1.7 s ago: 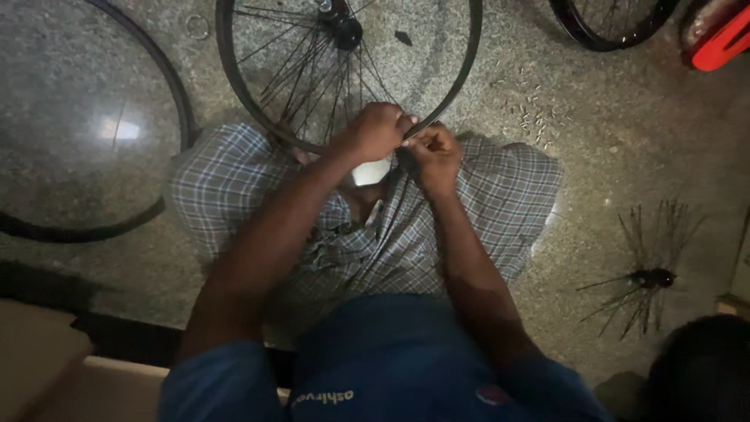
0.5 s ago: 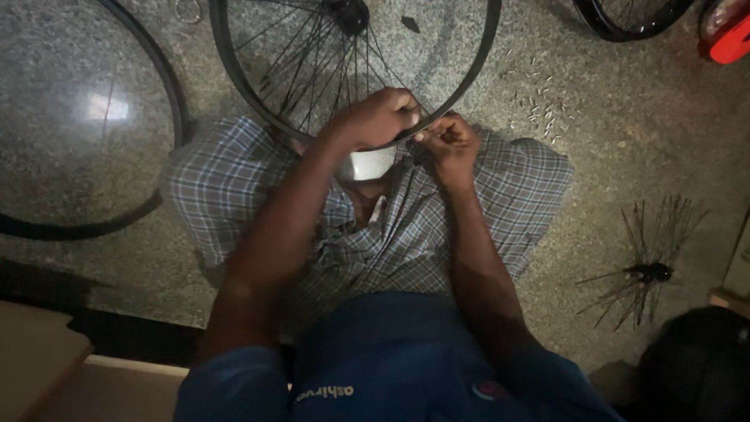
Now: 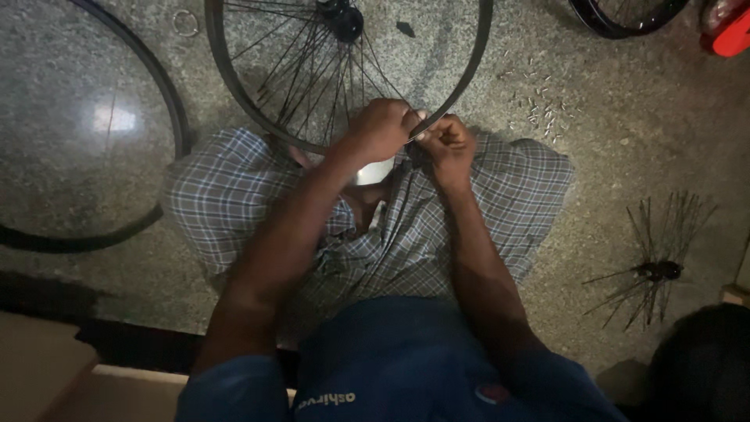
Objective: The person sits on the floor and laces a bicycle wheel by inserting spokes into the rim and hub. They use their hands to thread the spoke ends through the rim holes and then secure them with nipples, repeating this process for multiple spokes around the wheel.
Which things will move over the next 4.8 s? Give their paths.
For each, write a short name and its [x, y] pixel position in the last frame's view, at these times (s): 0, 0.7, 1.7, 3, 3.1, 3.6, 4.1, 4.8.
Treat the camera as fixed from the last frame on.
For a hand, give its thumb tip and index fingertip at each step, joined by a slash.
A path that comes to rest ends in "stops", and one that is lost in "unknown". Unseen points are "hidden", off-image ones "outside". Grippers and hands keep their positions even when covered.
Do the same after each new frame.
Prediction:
partly laced black bicycle wheel: [348, 23] [355, 18] [343, 2] outside outside outside outside outside
left hand: [418, 114]/[408, 122] [416, 116]/[409, 120] [375, 123]/[371, 115] [370, 43]/[362, 33] [374, 49]/[366, 30] [376, 51]/[372, 52] [392, 72]/[390, 80] [379, 14]/[376, 21]
right hand: [421, 133]/[429, 129] [420, 135]/[428, 130] [395, 136]/[401, 147] [413, 85]/[413, 86] [411, 82]/[409, 87] [395, 90]/[392, 97] [408, 56]/[395, 60] outside

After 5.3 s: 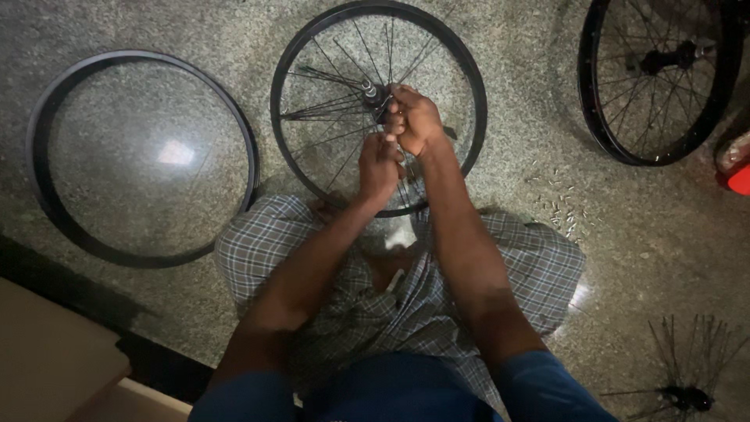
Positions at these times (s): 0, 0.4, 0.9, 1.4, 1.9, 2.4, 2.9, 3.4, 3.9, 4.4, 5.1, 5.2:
left hand: [392, 134]/[395, 141] [396, 141]/[400, 141] [403, 151]/[407, 143] [418, 181]/[416, 181] [423, 177]/[418, 171] [424, 178]/[417, 170] [423, 183]/[416, 175] [426, 180]/[420, 173] [424, 179]/[418, 173] [423, 179]/[418, 173] [418, 166]/[404, 158] [414, 162]/[400, 155]
right hand: [398, 87]/[397, 92] [452, 146]/[449, 148] [458, 199]/[446, 205] [467, 172]/[454, 181] [470, 197]/[467, 191] [435, 204]/[440, 197] [436, 205]/[438, 199] [431, 204]/[436, 203] [429, 205]/[433, 206] [424, 207]/[430, 207] [428, 200]/[435, 198] [430, 199]/[438, 197]

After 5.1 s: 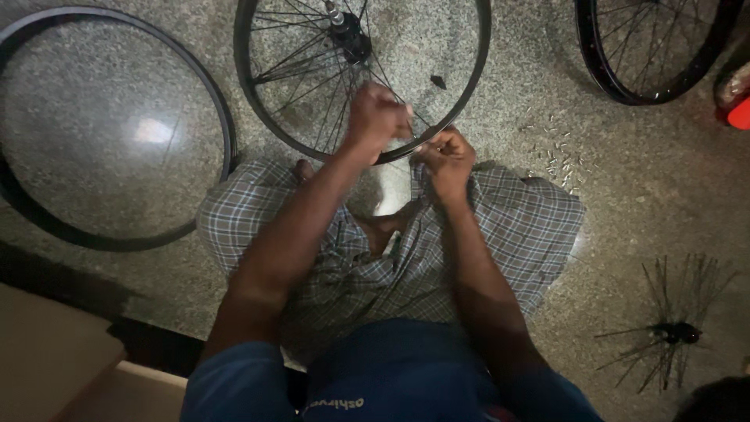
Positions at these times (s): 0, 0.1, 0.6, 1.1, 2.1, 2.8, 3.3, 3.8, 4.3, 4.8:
partly laced black bicycle wheel: [361, 47] [362, 48] [362, 46] [364, 42] [364, 44] [361, 46] [354, 49] [371, 69] [387, 82] [396, 62]
left hand: [410, 108]/[394, 100] [405, 103]/[389, 97] [414, 131]/[410, 128] [420, 127]/[412, 132] [417, 130]/[410, 137] [411, 135]/[406, 140] [418, 112]/[401, 116] [419, 131]/[419, 136] [431, 141]/[427, 141] [427, 147]/[415, 150]
right hand: [422, 147]/[430, 144] [424, 145]/[432, 143] [422, 146]/[430, 143] [420, 145]/[430, 142] [418, 147]/[429, 143] [415, 148]/[425, 143] [397, 157]/[405, 153] [442, 165]/[443, 166] [476, 158]/[470, 150] [493, 135]/[491, 124]

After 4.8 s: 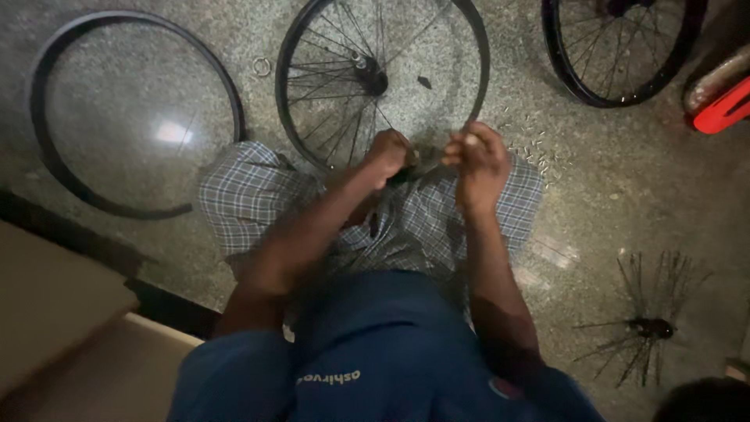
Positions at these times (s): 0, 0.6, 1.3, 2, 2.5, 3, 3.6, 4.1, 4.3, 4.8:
partly laced black bicycle wheel: [381, 77] [391, 75] [402, 75] [403, 77] [398, 81] [394, 81] [372, 84] stops
left hand: [411, 156]/[400, 158] [405, 147]/[403, 142] outside outside [412, 148]/[408, 145] [408, 154]/[412, 155] [413, 147]/[411, 147] [414, 139]/[404, 141] stops
right hand: [464, 140]/[463, 130] [401, 127]/[398, 132] [409, 134]/[400, 122] [414, 141]/[406, 134] [416, 146]/[407, 135] [448, 120]/[445, 111] [481, 103]/[477, 98] [433, 160]/[433, 156] [425, 157]/[431, 155] [419, 159]/[423, 156]

